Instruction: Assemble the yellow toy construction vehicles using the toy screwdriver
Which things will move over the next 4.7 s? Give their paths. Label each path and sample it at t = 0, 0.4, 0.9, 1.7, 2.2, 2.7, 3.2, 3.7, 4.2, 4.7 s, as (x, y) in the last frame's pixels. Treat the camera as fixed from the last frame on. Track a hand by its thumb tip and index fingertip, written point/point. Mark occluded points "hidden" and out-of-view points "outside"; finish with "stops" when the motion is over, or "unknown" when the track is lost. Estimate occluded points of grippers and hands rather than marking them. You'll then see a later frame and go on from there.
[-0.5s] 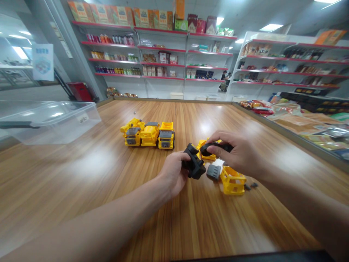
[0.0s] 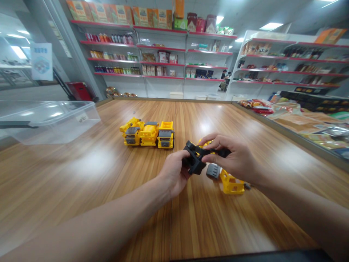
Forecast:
black toy truck chassis: (194, 159) (193, 161) (192, 165) (192, 166) (190, 164) (192, 156) (191, 158) (192, 158) (190, 155) (189, 155)
black toy screwdriver: (222, 153) (220, 156) (216, 161) (220, 164) (226, 155) (225, 149) (227, 142) (221, 157) (224, 158) (221, 161)
black wheel with yellow hub: (204, 154) (202, 154) (199, 157) (200, 160) stops
small gray toy screw: hidden hidden hidden hidden hidden hidden (209, 148) (202, 162) stops
left hand: (192, 154)/(196, 151) (194, 157)/(195, 149) (198, 161)/(199, 150) (197, 163)/(199, 149) (196, 162)/(198, 149) (197, 155)/(204, 153) (197, 154)/(202, 153) (201, 153)/(205, 153) (196, 151)/(200, 150) (193, 150)/(194, 147)
right hand: (204, 159)/(207, 153) (202, 167)/(207, 160) (198, 171)/(208, 164) (200, 176)/(209, 168) (208, 163)/(208, 155) (220, 154)/(227, 157) (211, 148)/(210, 147) (205, 165)/(202, 160) (211, 161)/(207, 159) (208, 163)/(206, 162)

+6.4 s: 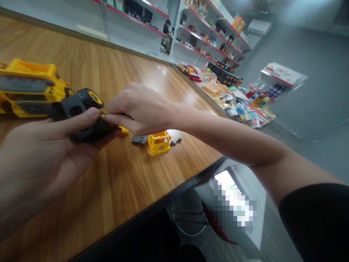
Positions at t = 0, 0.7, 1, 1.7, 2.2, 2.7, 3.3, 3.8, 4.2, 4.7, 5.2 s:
black toy truck chassis: (77, 116) (53, 107) (65, 109) (52, 100) (95, 119) (101, 121) (107, 123) (110, 127) (118, 128) (107, 123) (110, 128)
black toy screwdriver: hidden (114, 122) (128, 125) (144, 120) (162, 104) (157, 111) (155, 108) (152, 103) (144, 101) (134, 107) (132, 108)
black wheel with yellow hub: (105, 122) (92, 125) (96, 127) (91, 122) (117, 129) (118, 132) (122, 136) (118, 141) (123, 144) (122, 136) (122, 140)
black wheel with yellow hub: hidden hidden hidden hidden hidden hidden (156, 108) (131, 97) (116, 94) (100, 104) (98, 106)
left hand: (102, 116)/(101, 105) (90, 108)/(78, 101) (95, 106)/(80, 99) (87, 97)/(64, 89) (77, 105)/(101, 102) (96, 111)/(103, 108) (95, 118)/(109, 112) (113, 117)/(118, 112) (114, 116)/(126, 116) (100, 103)/(109, 108) (102, 107)/(107, 121)
right hand: (108, 117)/(124, 123) (99, 120)/(108, 124) (111, 128)/(121, 134) (120, 110)/(129, 125) (159, 108)/(160, 109) (153, 117)/(153, 111) (159, 113)/(157, 105) (135, 106)/(128, 89) (127, 105)/(109, 88) (112, 116)/(92, 96) (110, 114)/(91, 98)

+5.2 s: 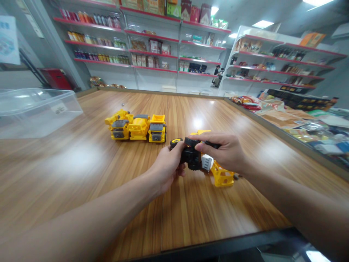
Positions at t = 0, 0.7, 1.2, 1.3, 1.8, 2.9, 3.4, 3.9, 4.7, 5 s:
black toy screwdriver: (212, 145) (213, 144) (213, 143) (212, 143) (210, 145) (212, 142) (211, 146) (213, 141) (207, 134) (205, 137)
black wheel with yellow hub: (195, 164) (193, 162) (190, 157) (190, 157) hidden hidden hidden hidden hidden hidden
black wheel with yellow hub: (192, 142) (193, 140) (195, 140) (194, 140) (193, 144) (195, 146) (194, 149) (195, 149) (195, 152) (196, 152)
left hand: (188, 141)/(187, 149) (188, 139)/(182, 148) (189, 147)/(183, 147) (188, 149)/(183, 148) (188, 148)/(183, 150) (189, 151)/(185, 149) (190, 153)/(184, 150) (191, 153)/(185, 151) (194, 158)/(194, 144) (197, 157)/(195, 149)
right hand: (197, 147)/(190, 138) (198, 147)/(191, 137) (198, 148)/(192, 139) (198, 147)/(192, 140) (195, 150)/(192, 144) (205, 145)/(200, 144) (202, 149)/(199, 148) (204, 143)/(199, 141) (202, 139)/(197, 125) (201, 143)/(194, 127)

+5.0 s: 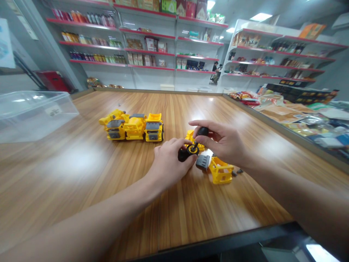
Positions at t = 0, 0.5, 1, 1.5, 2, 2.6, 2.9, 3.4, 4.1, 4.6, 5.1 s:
black toy screwdriver: (201, 134) (199, 140) (197, 140) (198, 136) (197, 138) (196, 137) (196, 137) (198, 137) (196, 138) (197, 141) (200, 138)
right hand: (197, 140)/(190, 124) (198, 147)/(187, 134) (199, 143)/(187, 131) (196, 140)/(189, 127) (198, 141)/(189, 130) (197, 141)/(190, 129) (196, 142)/(191, 132) (194, 144)/(192, 133) (199, 142)/(189, 130) (198, 145)/(189, 133) (196, 144)/(192, 137)

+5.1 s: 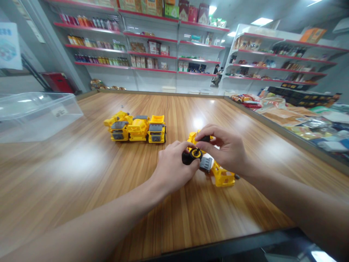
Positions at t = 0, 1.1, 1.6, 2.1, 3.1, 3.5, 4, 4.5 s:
black toy truck chassis: (187, 157) (185, 160) (185, 160) (186, 162) (188, 164) (188, 165) (189, 166) (190, 167)
black toy screwdriver: (204, 140) hidden hidden hidden (221, 137) (225, 148) (216, 144) (219, 140)
black wheel with yellow hub: (196, 154) (195, 155) (195, 155) (195, 155) (189, 175) stops
yellow toy truck cab: (224, 176) (224, 176) (224, 176) (224, 176) (224, 176) (226, 173) (211, 166) (190, 137)
left hand: (197, 159)/(196, 150) (233, 213)/(253, 212) (218, 219)/(259, 218) (195, 180)/(200, 188) (184, 152)/(189, 150) (182, 152)/(186, 149) (211, 171)/(219, 151) (183, 133)/(187, 137)
right hand: (199, 146)/(196, 139) outside unknown

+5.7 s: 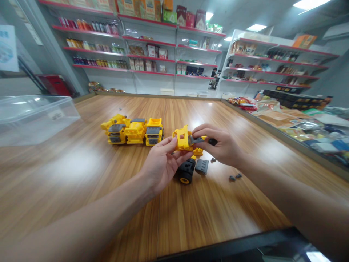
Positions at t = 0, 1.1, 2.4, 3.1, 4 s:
yellow toy truck cab: (183, 139) (186, 142) (187, 144) (188, 142) (190, 145)
gray toy cab insert: (193, 140) (194, 140) (196, 143) (204, 128) hidden
left hand: (180, 138)/(184, 136) (182, 141)/(190, 139) (184, 140)/(183, 140) (192, 149)/(189, 132) (191, 155)/(183, 142)
right hand: (196, 145)/(193, 139) (195, 146)/(195, 139) (197, 150)/(198, 142) (206, 126)/(205, 133) (194, 143)/(193, 142)

